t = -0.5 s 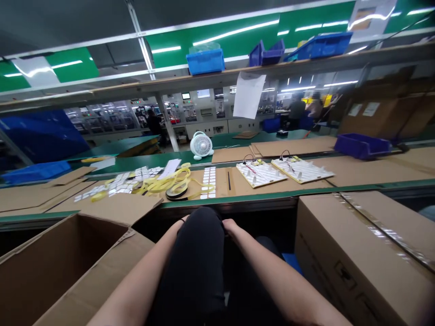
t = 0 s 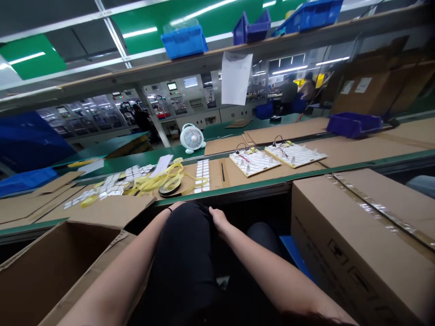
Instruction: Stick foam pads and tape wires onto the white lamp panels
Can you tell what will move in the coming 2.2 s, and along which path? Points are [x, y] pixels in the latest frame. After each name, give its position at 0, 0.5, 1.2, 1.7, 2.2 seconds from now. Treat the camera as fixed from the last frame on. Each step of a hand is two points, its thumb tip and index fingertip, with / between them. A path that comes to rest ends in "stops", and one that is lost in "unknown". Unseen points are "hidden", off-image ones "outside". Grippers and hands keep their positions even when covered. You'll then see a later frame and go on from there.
right hand: [206, 206]/[206, 212] [200, 202]/[202, 207] [192, 202]/[191, 200] [192, 220]/[194, 230] [201, 208]/[193, 202]

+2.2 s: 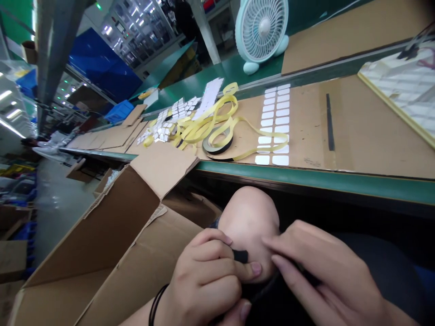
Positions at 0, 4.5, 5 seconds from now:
clear strip of white foam pads: [274, 125] [274, 125] [264, 116]
white square foam pad: hidden outside [292, 56]
white square foam pad: hidden outside [277, 60]
right hand: [283, 265]/[263, 250] outside [267, 146]/[267, 120]

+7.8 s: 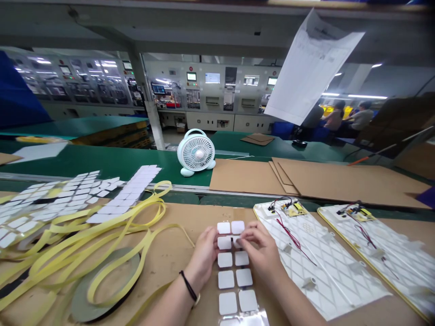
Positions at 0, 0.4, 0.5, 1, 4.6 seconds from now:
clear strip of white foam pads: [235, 273] [235, 283] [235, 284] [229, 287] hidden
white square foam pad: [238, 227] [246, 206] [249, 204] [246, 211] [314, 200]
white square foam pad: [224, 227] [231, 232] [229, 233] [224, 237] [272, 223]
left hand: [223, 228]/[226, 230] [235, 234]/[232, 229] [237, 239]/[234, 231] [236, 241]/[232, 229] [263, 261]/[258, 240]
right hand: [241, 240]/[241, 236] [239, 236]/[249, 214] [239, 235]/[251, 214] [238, 237]/[249, 219] [314, 265]/[305, 212]

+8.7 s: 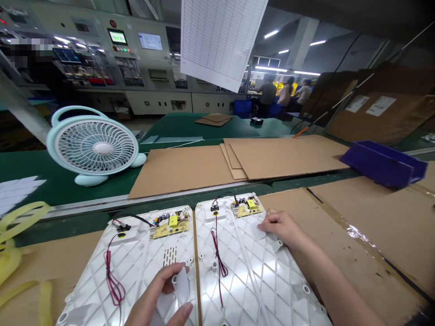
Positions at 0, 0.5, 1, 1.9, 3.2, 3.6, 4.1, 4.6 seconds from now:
white square foam pad: hidden hidden hidden [157, 281] [169, 257] [168, 258] [168, 258] [171, 251]
right hand: [258, 224]/[267, 231] [258, 227]/[270, 230] [265, 237]/[268, 225] [228, 234]/[229, 230] [167, 253]/[174, 255] [168, 252]/[175, 255] [168, 253]/[174, 257] [202, 227]/[194, 211]

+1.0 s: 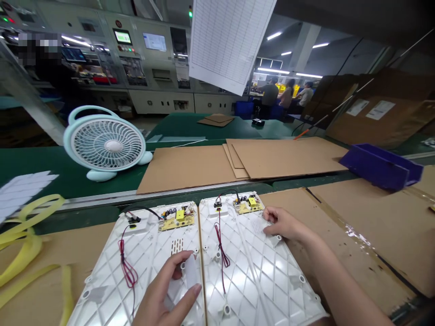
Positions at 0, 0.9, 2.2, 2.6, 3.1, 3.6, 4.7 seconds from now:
white square foam pad: hidden [168, 266] [175, 248] [175, 249] [175, 249] [178, 242] [178, 242]
right hand: [265, 232]/[268, 221] [232, 227]/[232, 224] [175, 243]/[181, 246] [175, 243]/[182, 246] [176, 243]/[180, 248] [209, 219]/[201, 204] [259, 225]/[262, 220]

